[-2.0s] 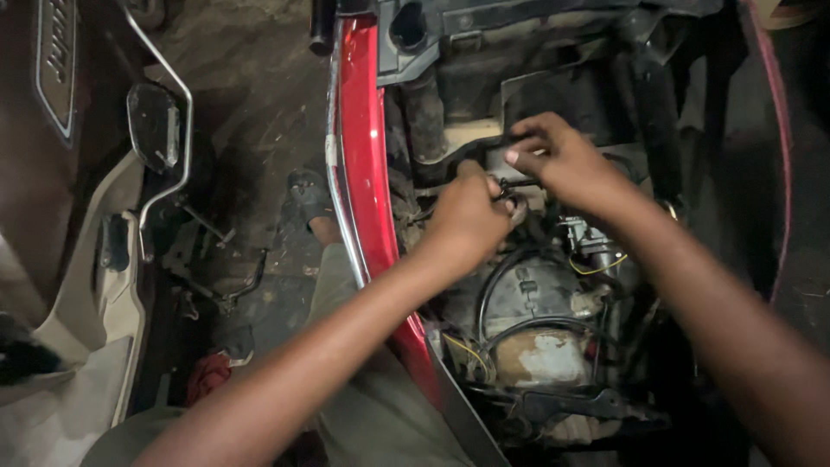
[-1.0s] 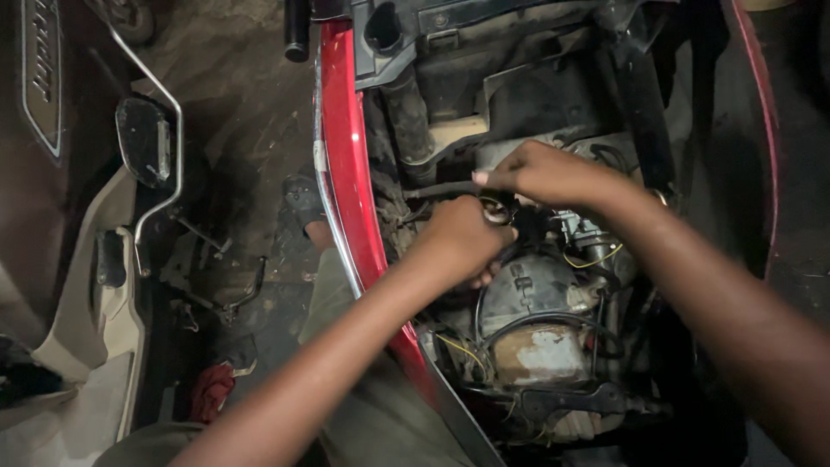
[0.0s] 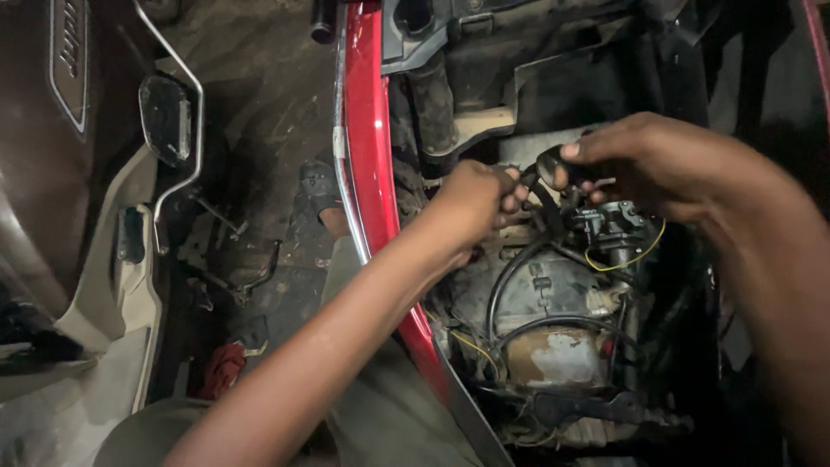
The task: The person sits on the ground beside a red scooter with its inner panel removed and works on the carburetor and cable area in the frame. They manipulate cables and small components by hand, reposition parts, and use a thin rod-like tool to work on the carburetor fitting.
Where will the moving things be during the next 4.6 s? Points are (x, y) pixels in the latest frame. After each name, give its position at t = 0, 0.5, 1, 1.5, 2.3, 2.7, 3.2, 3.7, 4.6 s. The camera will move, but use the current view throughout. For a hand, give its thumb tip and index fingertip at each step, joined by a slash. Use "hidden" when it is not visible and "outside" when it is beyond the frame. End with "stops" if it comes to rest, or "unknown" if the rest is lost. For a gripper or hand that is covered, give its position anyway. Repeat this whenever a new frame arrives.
roll of black electrical tape: (554, 169) (527, 187) (517, 205) (515, 188) (534, 177) (552, 172) (550, 231) (525, 225) (524, 175)
black wiring harness: (532, 189) (516, 197) (500, 192) (485, 187) (517, 194) (508, 189) (505, 202) (501, 196) hidden
left hand: (518, 173)/(518, 196) (511, 174)/(517, 197) (512, 184)/(517, 207) (517, 223)/(500, 248) (463, 210)/(459, 197) (465, 193)/(458, 182) (464, 187)/(467, 180) (479, 185)/(468, 180) (495, 189)/(474, 179)
right hand: (567, 149)/(558, 177) (532, 207)/(516, 204) (516, 197)/(509, 207) (511, 220)/(504, 189) (528, 167)/(547, 185) (567, 161)/(551, 149) (565, 240)/(581, 226) (527, 236)/(556, 253) (506, 195)/(501, 144)

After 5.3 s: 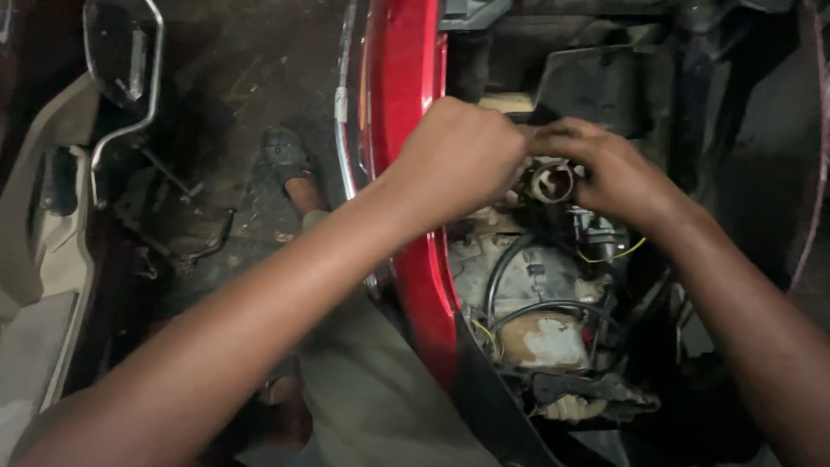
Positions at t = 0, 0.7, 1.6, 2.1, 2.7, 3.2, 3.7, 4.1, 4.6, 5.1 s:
roll of black electrical tape: (552, 182) (522, 184) (525, 184) (538, 199) (539, 166) (549, 158) (567, 168) (528, 213) (528, 184) hidden
left hand: (520, 157)/(510, 150) (525, 163)/(506, 153) (514, 152)/(504, 150) (512, 147)/(510, 144) (504, 157)/(506, 148) (516, 155)/(508, 147) (508, 144)/(509, 143) (505, 149)/(503, 144) (510, 160)/(507, 150) (504, 155)/(502, 149)
right hand: (579, 187)/(534, 151) (535, 206)/(527, 158) (598, 217)/(579, 173) (553, 220)/(554, 190) (512, 180)/(512, 144) (533, 193)/(534, 129) (573, 160)/(554, 152) (528, 218)/(558, 209) (521, 209)/(533, 176) (495, 165)/(492, 118)

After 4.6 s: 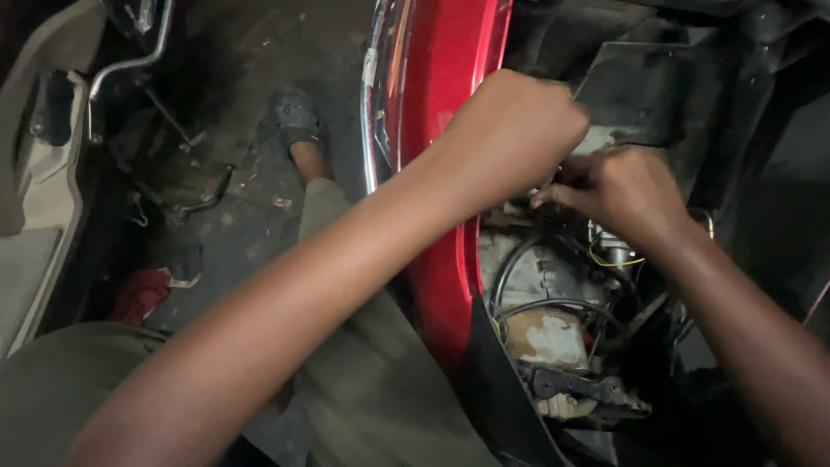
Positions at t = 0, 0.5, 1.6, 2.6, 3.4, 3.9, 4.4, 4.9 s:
roll of black electrical tape: (555, 179) hidden hidden hidden (638, 180) (578, 164) (540, 167) (561, 133)
black wiring harness: hidden hidden hidden (591, 183) (562, 173) (546, 169) hidden hidden
left hand: (548, 150)/(547, 139) (543, 144)/(541, 138) (555, 140)/(557, 126) (572, 182)/(562, 174) (582, 197)/(585, 188) (537, 140)/(533, 134) (536, 136)/(526, 149) (554, 137)/(539, 143)
right hand: (545, 203)/(560, 171) (525, 155)/(530, 105) (527, 162)/(532, 122) (700, 204)/(685, 179) (641, 204)/(647, 158) (587, 161)/(589, 149) (542, 183)/(540, 177) (534, 157)/(563, 114)

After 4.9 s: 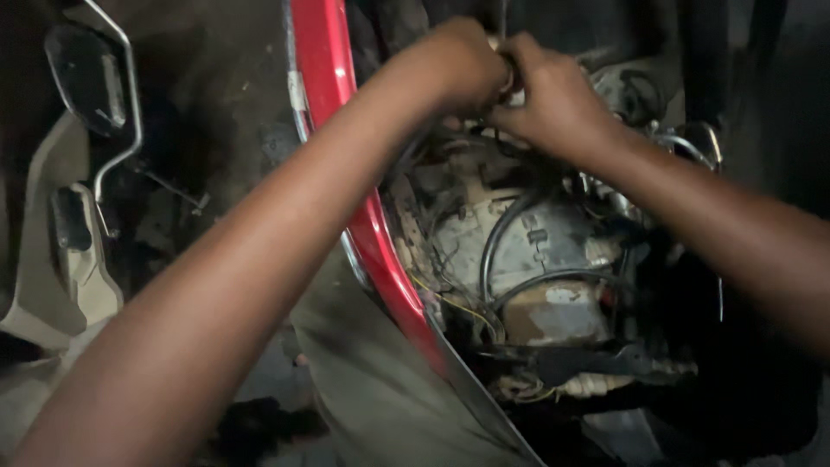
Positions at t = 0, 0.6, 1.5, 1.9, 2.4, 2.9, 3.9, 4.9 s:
roll of black electrical tape: (508, 78) (520, 92) (509, 117) (519, 100) (533, 76) (553, 67) hidden hidden
black wiring harness: hidden (510, 136) hidden hidden hidden (543, 109) (535, 110) hidden
left hand: (499, 85)/(489, 97) (480, 101)/(489, 60) (498, 90)/(484, 82) (498, 98)/(492, 85) (522, 93)/(508, 77) (521, 75)/(528, 72) (541, 78)/(554, 66) (590, 66)/(592, 59)
right hand: (487, 115)/(504, 55) (533, 77)/(524, 80) (489, 144)/(493, 124) (490, 103)/(499, 66) (522, 106)/(486, 66) (559, 50)/(544, 45) (606, 99)/(629, 90) (669, 122)/(677, 143)

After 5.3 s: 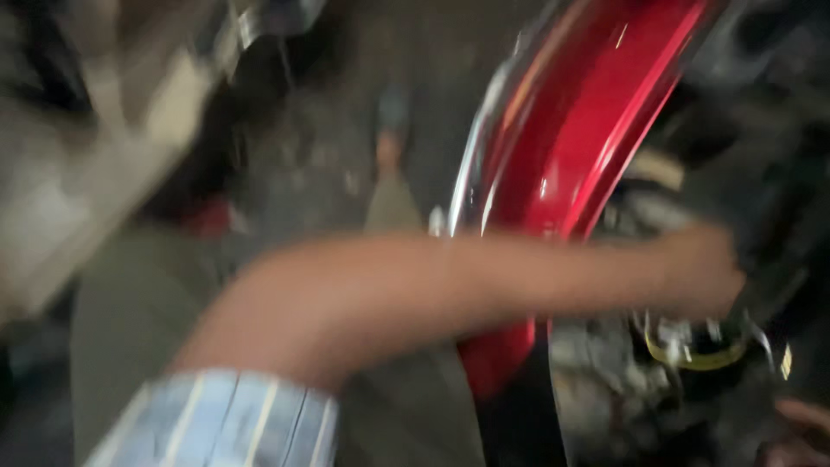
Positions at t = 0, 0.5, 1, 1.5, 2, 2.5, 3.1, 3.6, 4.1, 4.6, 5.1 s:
roll of black electrical tape: hidden (730, 246) (723, 258) (754, 254) (742, 249) (778, 259) (773, 261) outside hidden hidden hidden
yellow and black wire pair: (566, 378) (566, 378) (566, 378) (566, 378) (566, 378) (566, 378) (566, 378) (566, 378) (566, 378) (566, 378) (533, 373)
left hand: (703, 302)/(698, 293) (760, 265)/(800, 222) (735, 235)/(741, 204) (736, 275)/(764, 232) (731, 253)/(725, 225) (728, 249)/(718, 226) (722, 232)/(728, 205) (707, 239)/(789, 179) (715, 244)/(745, 223) (709, 249)/(697, 235) (692, 248)/(700, 237)
right hand: (763, 348)/(794, 336) (731, 283)/outside (667, 283)/(822, 179) (699, 264)/(808, 187) (702, 267)/(735, 211) (730, 285)/(810, 213) (724, 289)/(800, 208) outside outside outside/(791, 463) (538, 405)/(563, 388)

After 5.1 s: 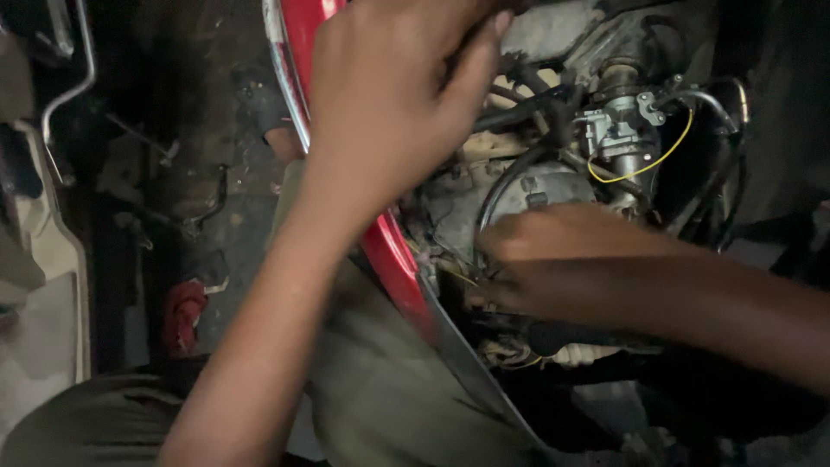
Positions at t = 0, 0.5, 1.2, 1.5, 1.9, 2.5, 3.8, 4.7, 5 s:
yellow and black wire pair: (464, 278) (514, 227) (555, 221) (573, 226) (524, 222) (616, 209) (572, 229) (553, 272) (545, 227)
left hand: (492, 28)/(495, 5) (489, 22)/outside (485, 7)/outside (490, 15)/outside (492, 11)/outside (548, 152)/(585, 117) (525, 203)/(544, 182) (524, 185)/(546, 159) (518, 169)/(546, 138)
right hand: (496, 301)/(520, 265) (540, 278)/(532, 273) (546, 176)/(559, 177) (525, 210)/(536, 203) (504, 224)/(527, 220) (606, 246)/(598, 240) (580, 240)/(569, 226) outside (760, 451)/(751, 444)

